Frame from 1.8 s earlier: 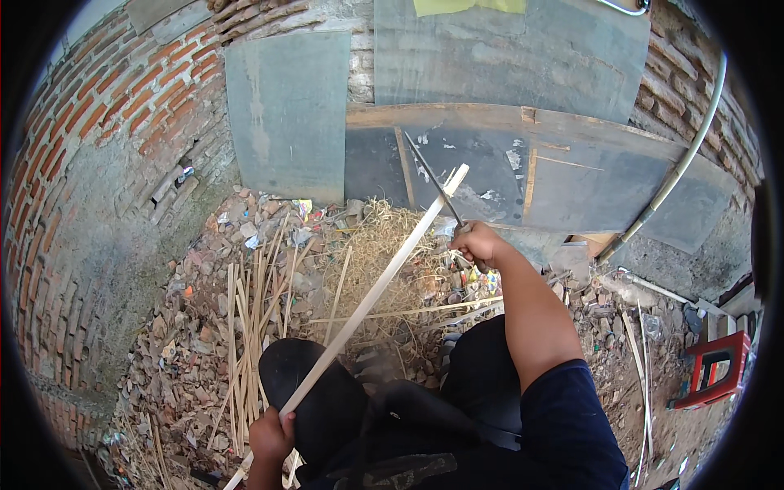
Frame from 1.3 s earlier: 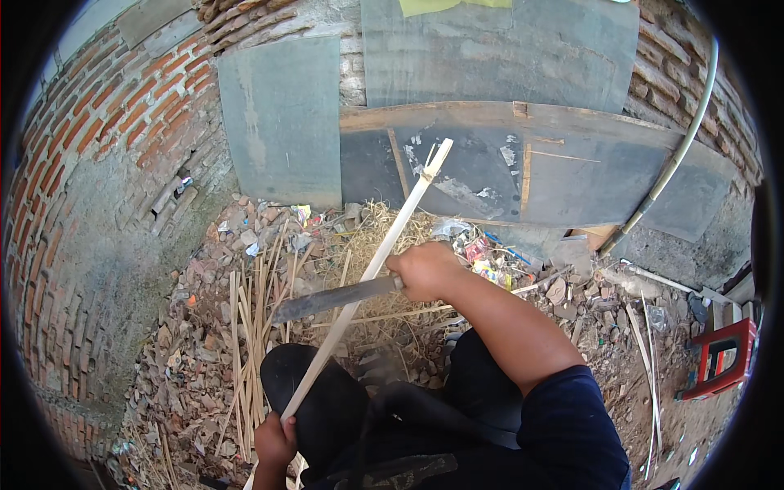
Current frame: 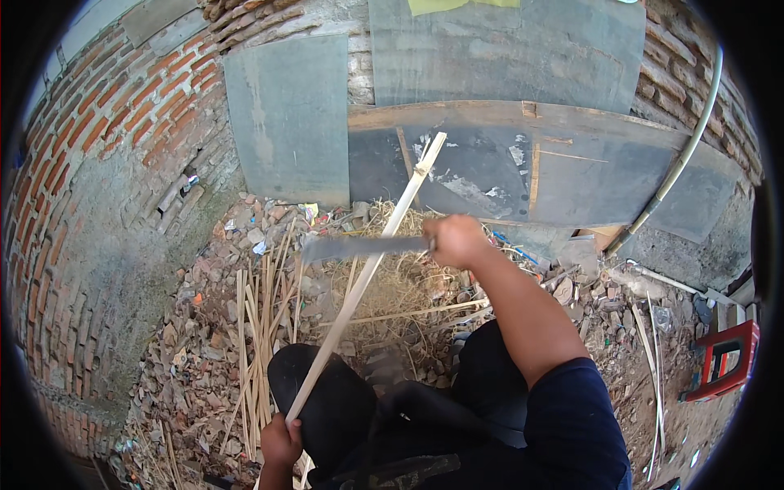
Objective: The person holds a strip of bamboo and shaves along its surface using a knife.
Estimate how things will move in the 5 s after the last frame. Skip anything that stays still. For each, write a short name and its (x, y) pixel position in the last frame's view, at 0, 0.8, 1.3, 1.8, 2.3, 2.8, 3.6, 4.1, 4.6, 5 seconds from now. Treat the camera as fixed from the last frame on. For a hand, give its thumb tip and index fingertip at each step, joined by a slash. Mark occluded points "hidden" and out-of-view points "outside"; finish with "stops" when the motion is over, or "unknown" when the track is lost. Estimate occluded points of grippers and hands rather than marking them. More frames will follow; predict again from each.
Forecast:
long pale bamboo strip: (358, 290) (349, 308) (362, 308) (360, 308) (373, 310) (369, 304) (374, 305) (370, 298) (382, 303) (394, 307)
long knife with wooden handle: (381, 245) (370, 292) (428, 214) (400, 241) (436, 209) (405, 239) (441, 204) (376, 282) (451, 197) (469, 201)
left hand: (298, 418)/(286, 427) (292, 430)/(284, 442) (294, 437)/(284, 442) (296, 435)/(286, 441) (303, 433)/(290, 440) (305, 432)/(291, 439) (306, 428)/(291, 435) (302, 431)/(288, 437) (306, 426)/(291, 434) (308, 426)/(292, 434)
right hand: (438, 245)/(435, 239) (431, 284)/(420, 275) (471, 243)/(468, 238) (450, 250)/(447, 241) (477, 239)/(476, 230) (453, 258)/(450, 250) (467, 249)/(467, 240) (435, 271)/(427, 262) (490, 230)/(493, 221) (516, 228)/(527, 215)

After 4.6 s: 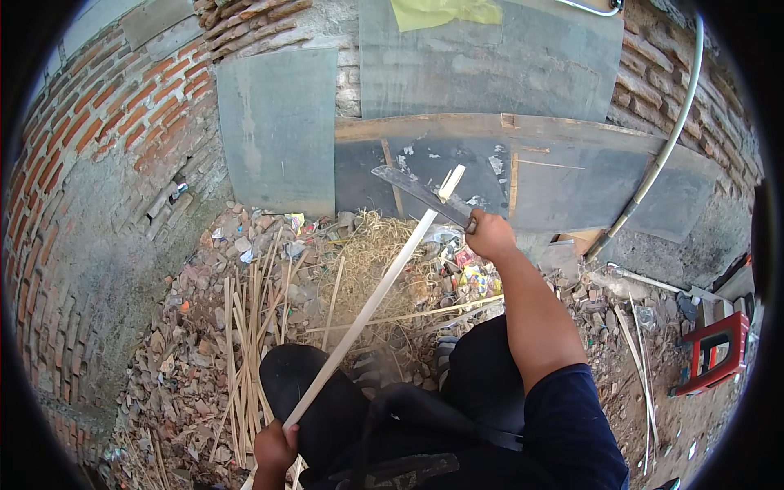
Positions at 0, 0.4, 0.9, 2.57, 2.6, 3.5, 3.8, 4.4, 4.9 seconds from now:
long knife with wooden handle: (435, 203) (452, 207) (453, 203) (442, 201) (443, 200) (463, 207) (454, 203) (446, 191) (435, 239)
right hand: (473, 234)/(475, 226) (498, 231)/(508, 219) (496, 235)/(499, 224) (482, 238)/(485, 233) (480, 242)/(482, 238) (513, 219)/(515, 213) (501, 229)/(504, 219) (497, 218)/(498, 208) (492, 242)/(491, 234)

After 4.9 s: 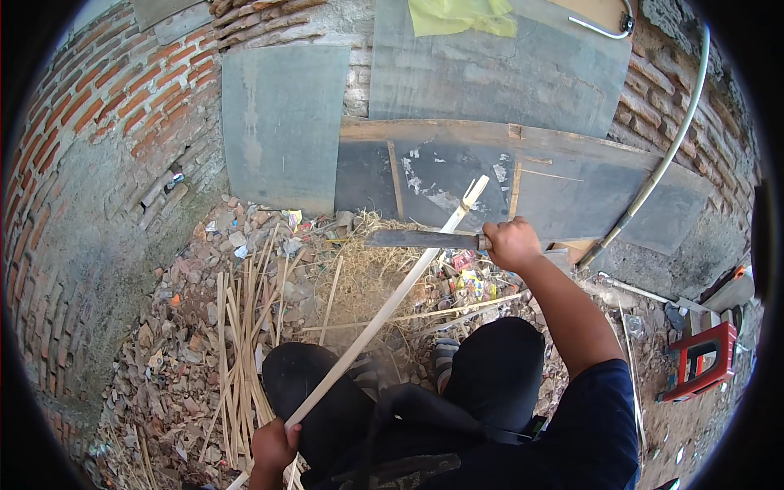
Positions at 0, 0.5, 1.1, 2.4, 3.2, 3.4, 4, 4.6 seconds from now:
long pale bamboo strip: (386, 310) (380, 307) (386, 307) (385, 302) (380, 302) (385, 303) (381, 304) (377, 297)
long knife with wooden handle: (441, 240) (455, 193) (471, 208) (454, 190) (451, 192) (441, 223) (457, 200) (445, 189)
right hand: (496, 245)/(496, 238) (481, 242)/(481, 237) (519, 228)/(522, 222) (493, 226)/(495, 217) (472, 240)/(479, 238) (490, 247)/(489, 235) (488, 244)/(489, 234) (483, 226)/(485, 219)

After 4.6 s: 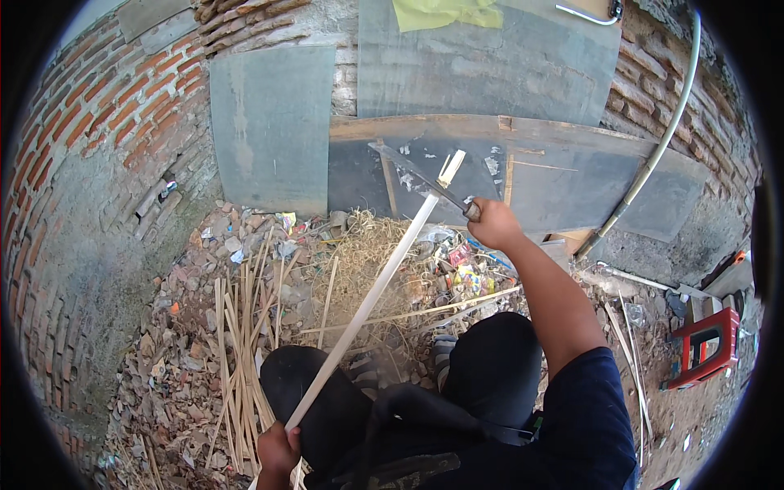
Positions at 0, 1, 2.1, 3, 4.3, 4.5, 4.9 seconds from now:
long pale bamboo strip: (371, 298) (375, 299) (377, 297) (378, 289) (377, 306) (343, 276) (370, 293)
long knife with wooden handle: (435, 186) (442, 190) (450, 189) (407, 258) (394, 295) (600, 186) (589, 221)
right hand: (475, 222)/(477, 214) (470, 236)/(476, 228) (500, 209)/(501, 202) (473, 247)/(471, 237) (466, 255)/(462, 247) (581, 204)/(582, 208) (582, 261)/(584, 258)

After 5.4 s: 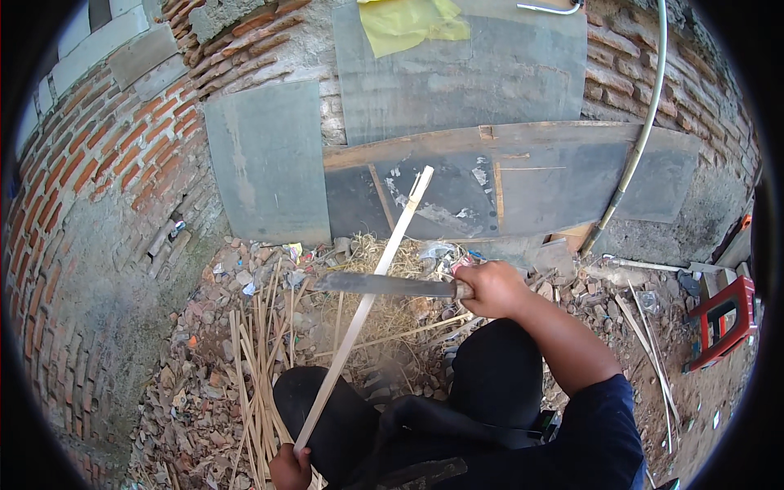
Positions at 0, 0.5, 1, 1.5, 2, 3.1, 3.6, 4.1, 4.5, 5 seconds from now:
long pale bamboo strip: (359, 317) (365, 322) (348, 326) (347, 327) (352, 329) (346, 326) (353, 329) (352, 335) (350, 328) (353, 327)
long knife with wooden handle: (409, 287) (389, 266) (373, 265) (376, 253) (397, 229) (382, 245) (403, 226) (418, 213) (406, 213) (404, 213)
left hand: (304, 447)/(296, 450) (305, 451)/(298, 452) (302, 453)/(286, 442) (305, 455)/(301, 460) (306, 454)/(298, 460) (304, 451)/(300, 461) (303, 451)/(297, 460) (299, 456)/(298, 469) stops
right hand: (467, 297)/(464, 282) (448, 274)/(444, 261) (427, 270)/(423, 259) (428, 264)/(426, 257) (441, 252)/(441, 242) (427, 263)/(423, 254) (441, 251)/(438, 242) (449, 248)/(447, 238) (441, 248)/(441, 236) (440, 249)/(439, 236)

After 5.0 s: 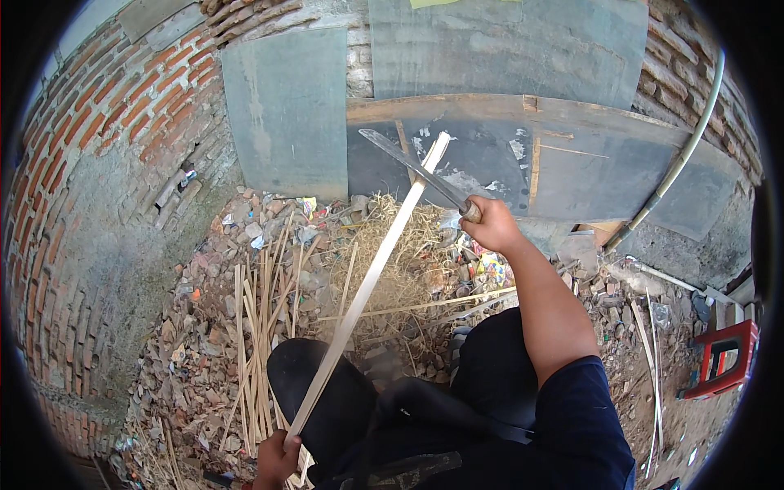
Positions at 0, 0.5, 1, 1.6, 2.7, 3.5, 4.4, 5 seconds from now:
long knife with wooden handle: (430, 179) (392, 234) (426, 185) (396, 225) (386, 248) (472, 169) (478, 157) (384, 255)
left hand: (297, 437)/(287, 444) (302, 429)/(289, 434) (303, 427)/(290, 433) (297, 426)/(290, 434) (298, 424)/(290, 434) (300, 421)/(290, 429) (301, 433)/(292, 436) (299, 431)/(291, 439)
right hand: (465, 224)/(465, 209) (451, 247)/(449, 235) (470, 225)/(470, 213) (453, 243)/(447, 228) (452, 249)/(446, 234) (486, 215)/(489, 205) (491, 207)/(495, 199) (450, 264)/(446, 250)

